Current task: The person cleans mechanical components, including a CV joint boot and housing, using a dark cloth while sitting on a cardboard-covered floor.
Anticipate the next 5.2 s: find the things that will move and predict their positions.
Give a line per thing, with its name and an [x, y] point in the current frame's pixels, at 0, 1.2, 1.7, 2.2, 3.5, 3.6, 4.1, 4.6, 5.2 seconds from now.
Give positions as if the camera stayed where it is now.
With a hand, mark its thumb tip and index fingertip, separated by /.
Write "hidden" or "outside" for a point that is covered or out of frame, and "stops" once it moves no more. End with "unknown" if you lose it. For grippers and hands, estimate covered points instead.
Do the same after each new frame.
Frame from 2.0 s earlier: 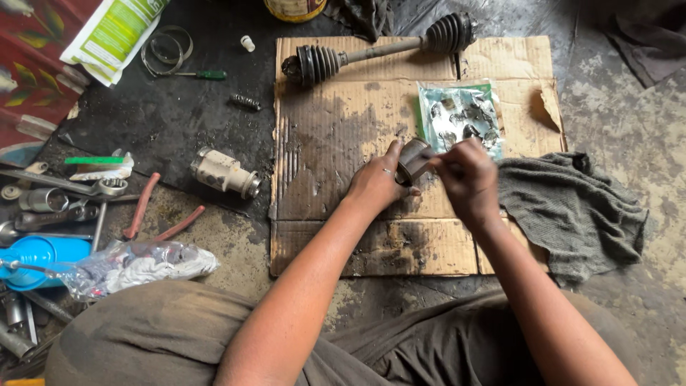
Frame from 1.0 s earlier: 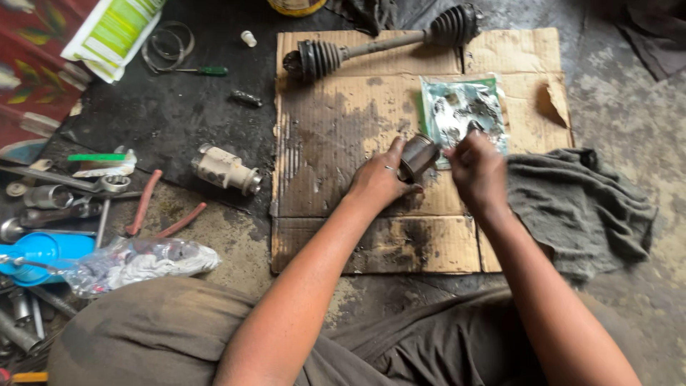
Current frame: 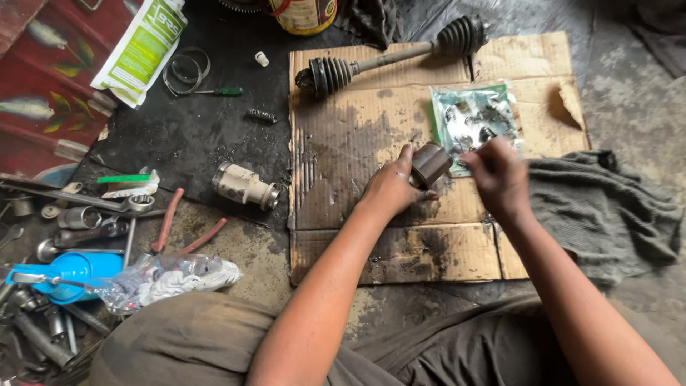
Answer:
left hand: [437, 199]/[413, 143] [421, 185]/[409, 149] [420, 186]/[410, 145] [419, 188]/[409, 146] [414, 185]/[407, 143] [417, 189]/[406, 145] [409, 183]/[408, 142] [429, 188]/[404, 139] [427, 195]/[412, 146]
right hand: [463, 154]/[477, 163] [442, 159]/[446, 171] [451, 150]/[456, 168] [445, 161]/[451, 181] [430, 167]/[442, 190] [446, 155]/[444, 170] [447, 154]/[445, 170] [442, 158]/[457, 171] [443, 171]/[451, 180]

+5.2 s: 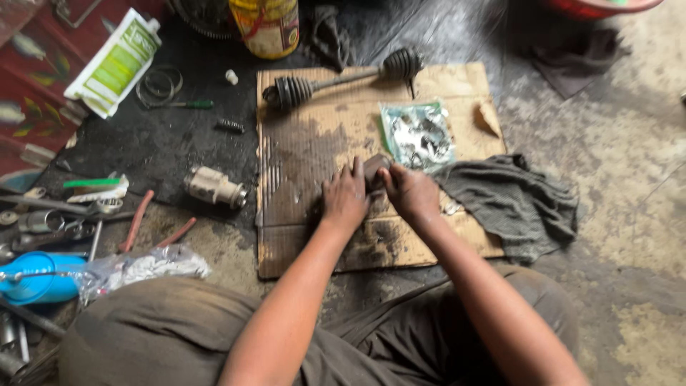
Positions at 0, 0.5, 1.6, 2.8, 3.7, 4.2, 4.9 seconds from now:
dark metal CV joint housing: [374, 173] [367, 187] [374, 168] [374, 168] [372, 160] [374, 162] [374, 166]
small dark piece of sandpaper: hidden hidden hidden [385, 155] hidden hidden [400, 149]
left hand: [371, 196]/[355, 153] [370, 213]/[343, 171] [363, 193]/[359, 159] [373, 191]/[358, 161] [370, 183]/[343, 143] [362, 188]/[348, 148] [366, 193]/[350, 149]
right hand: [381, 172]/[389, 180] [401, 177]/[407, 183] [375, 176]/[375, 182] [390, 159]/[393, 160] [373, 169]/[384, 168] [376, 173]/[383, 180] [401, 154]/[412, 160]

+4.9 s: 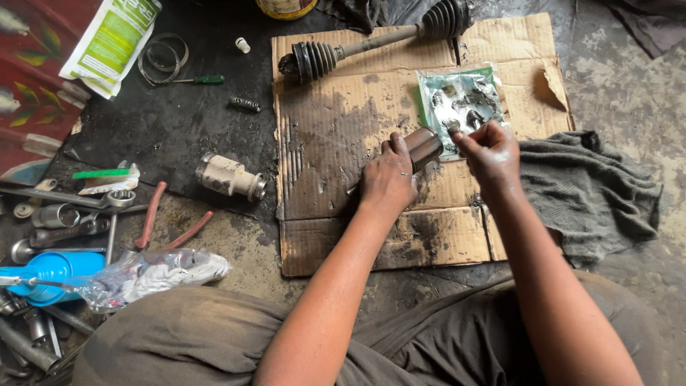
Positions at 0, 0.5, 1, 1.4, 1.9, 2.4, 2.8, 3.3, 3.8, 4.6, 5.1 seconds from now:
small dark piece of sandpaper: [454, 130] [463, 130] hidden hidden hidden [451, 127] [453, 126] [453, 131] [425, 186] [411, 149] hidden
left hand: [409, 180]/[392, 130] [414, 176]/[394, 130] [421, 172]/[395, 131] [410, 178]/[391, 132] [420, 170]/[388, 135] [412, 173]/[387, 145] [426, 173]/[384, 150] [427, 178]/[383, 149] [416, 175]/[378, 142] [397, 176]/[399, 140] [403, 178]/[405, 141]
right hand: [456, 136]/[469, 143] [465, 133]/[476, 142] [461, 134]/[471, 138] [468, 119]/[477, 126] [459, 126]/[471, 139] [454, 134]/[472, 140] [457, 132]/[470, 136] [458, 133]/[466, 132] [431, 185]/[437, 180] [432, 150]/[422, 144] [432, 138]/[423, 139]

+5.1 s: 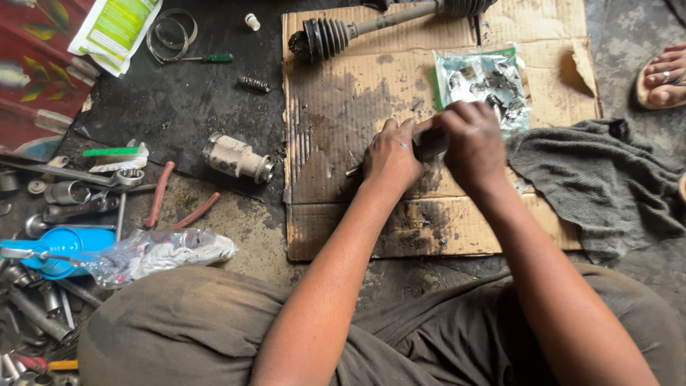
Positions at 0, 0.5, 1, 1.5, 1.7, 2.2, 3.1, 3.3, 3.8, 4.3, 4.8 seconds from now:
dark metal CV joint housing: [428, 143] [431, 139] [419, 148] [425, 142] [421, 146] [425, 145] [420, 148] [415, 152] [415, 151] [425, 143] [427, 143]
right hand: [447, 123]/[437, 123] [449, 116]/[447, 122] [438, 139]/[425, 135] [445, 125]/[433, 125] [425, 129]/[423, 133] [447, 129]/[435, 123] [432, 135]/[435, 125] [432, 146]/[421, 134] [428, 140]/[422, 130] [445, 135]/[435, 126] [447, 129]/[435, 126]

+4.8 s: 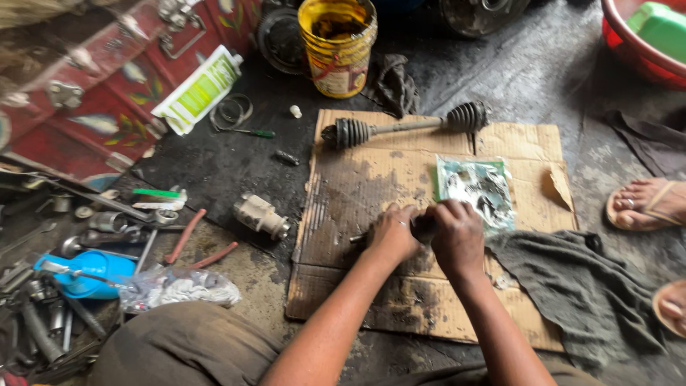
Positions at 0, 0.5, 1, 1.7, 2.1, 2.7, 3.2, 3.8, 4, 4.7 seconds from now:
small dark piece of sandpaper: hidden hidden hidden [441, 209] [440, 213] [415, 227] [443, 210] [414, 224] hidden hidden
left hand: [416, 244]/[417, 212] [411, 242]/[415, 209] [420, 248]/[411, 208] [423, 225]/[397, 215] [423, 240]/[409, 216] [424, 234]/[412, 210] [428, 240]/[411, 213] [418, 233]/[408, 213] [420, 239]/[408, 215] [412, 239]/[407, 216]
right hand: [439, 219]/[429, 214] [431, 216]/[422, 214] [432, 220]/[421, 219] [455, 211]/[449, 209] [450, 204]/[441, 204] [420, 229]/[422, 223] [441, 213]/[444, 214] [422, 222]/[420, 216] [436, 210]/[433, 207] [424, 211]/[422, 215]

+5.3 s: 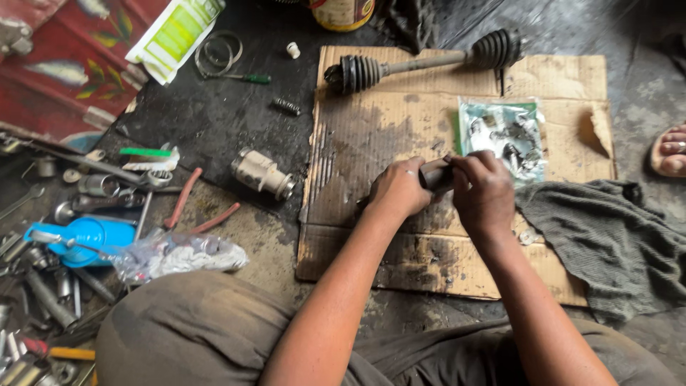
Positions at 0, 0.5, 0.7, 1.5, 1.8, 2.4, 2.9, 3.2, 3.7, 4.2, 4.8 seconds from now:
small dark piece of sandpaper: hidden hidden hidden hidden hidden [433, 176] [457, 157] [456, 158] hidden hidden hidden
left hand: [428, 198]/[422, 169] [429, 196]/[421, 166] [433, 202]/[417, 161] [435, 196]/[404, 147] [441, 192]/[405, 146] [426, 197]/[413, 162] [434, 202]/[413, 168] [434, 200]/[412, 164] [433, 200]/[411, 164] [420, 200]/[409, 159] [422, 202]/[409, 157]
right hand: [457, 169]/[456, 163] [439, 174]/[432, 173] [443, 176]/[441, 177] [447, 161]/[447, 167] [459, 158]/[459, 164] [438, 177]/[440, 178] [465, 167]/[466, 163] [463, 167]/[465, 165] [451, 173]/[455, 180] [439, 185]/[439, 189] [438, 186]/[438, 187]

